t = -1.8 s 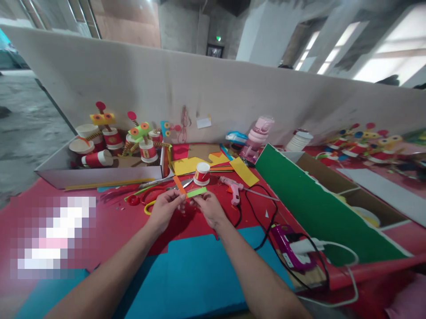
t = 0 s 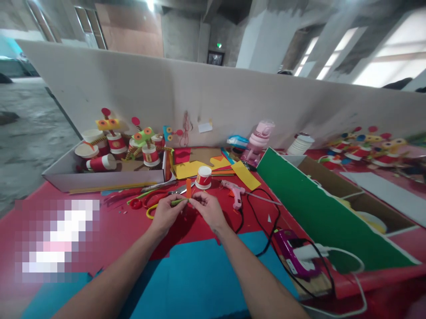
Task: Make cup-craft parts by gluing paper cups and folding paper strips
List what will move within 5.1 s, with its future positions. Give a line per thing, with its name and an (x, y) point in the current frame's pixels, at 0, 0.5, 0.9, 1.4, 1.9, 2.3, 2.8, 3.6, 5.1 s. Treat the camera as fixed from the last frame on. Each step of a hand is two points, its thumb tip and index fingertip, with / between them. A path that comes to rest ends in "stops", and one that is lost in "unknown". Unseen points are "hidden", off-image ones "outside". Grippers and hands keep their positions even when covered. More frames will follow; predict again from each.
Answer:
orange and green interfolded paper strips: (186, 198) (185, 198) (185, 197) (182, 209) (181, 217) (189, 197) (188, 198) (188, 197) (187, 194)
left hand: (188, 200)/(187, 203) (187, 198)/(183, 204) (185, 196)/(182, 199) (185, 203)/(181, 203) (179, 197)/(179, 196) (190, 202)/(189, 200) (189, 201)/(185, 204) (187, 198)/(183, 201) (186, 197)/(182, 200)
right hand: (190, 199)/(190, 199) (189, 198)/(190, 201) (188, 199)/(189, 202) (183, 208)/(186, 208) (183, 216)/(186, 215) (190, 197)/(193, 198) (189, 201)/(190, 200) (193, 195)/(193, 197) (204, 188)/(203, 193)

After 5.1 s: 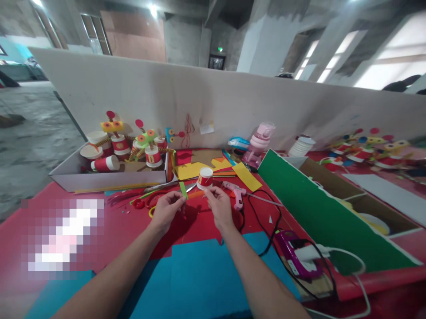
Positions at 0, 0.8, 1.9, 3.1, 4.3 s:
right hand: (206, 189)/(205, 193) (191, 199)/(191, 203) (191, 201)/(193, 199) stops

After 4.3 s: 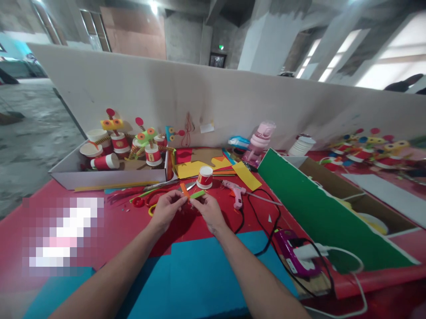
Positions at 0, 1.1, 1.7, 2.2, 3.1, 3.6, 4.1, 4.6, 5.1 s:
right hand: (190, 199)/(190, 197) (191, 198)/(192, 200) (210, 186)/(209, 189) (191, 199)/(190, 197) stops

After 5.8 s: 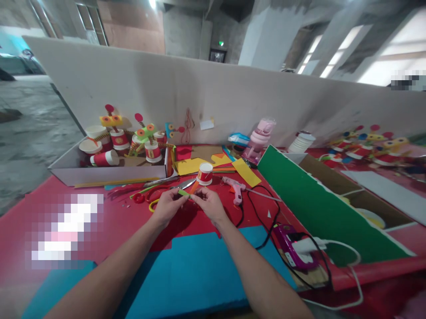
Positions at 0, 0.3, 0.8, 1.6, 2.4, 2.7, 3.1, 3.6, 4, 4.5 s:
right hand: (191, 195)/(193, 197) (191, 194)/(192, 195) (191, 193)/(193, 194) (208, 184)/(196, 195) (192, 194)/(193, 195) stops

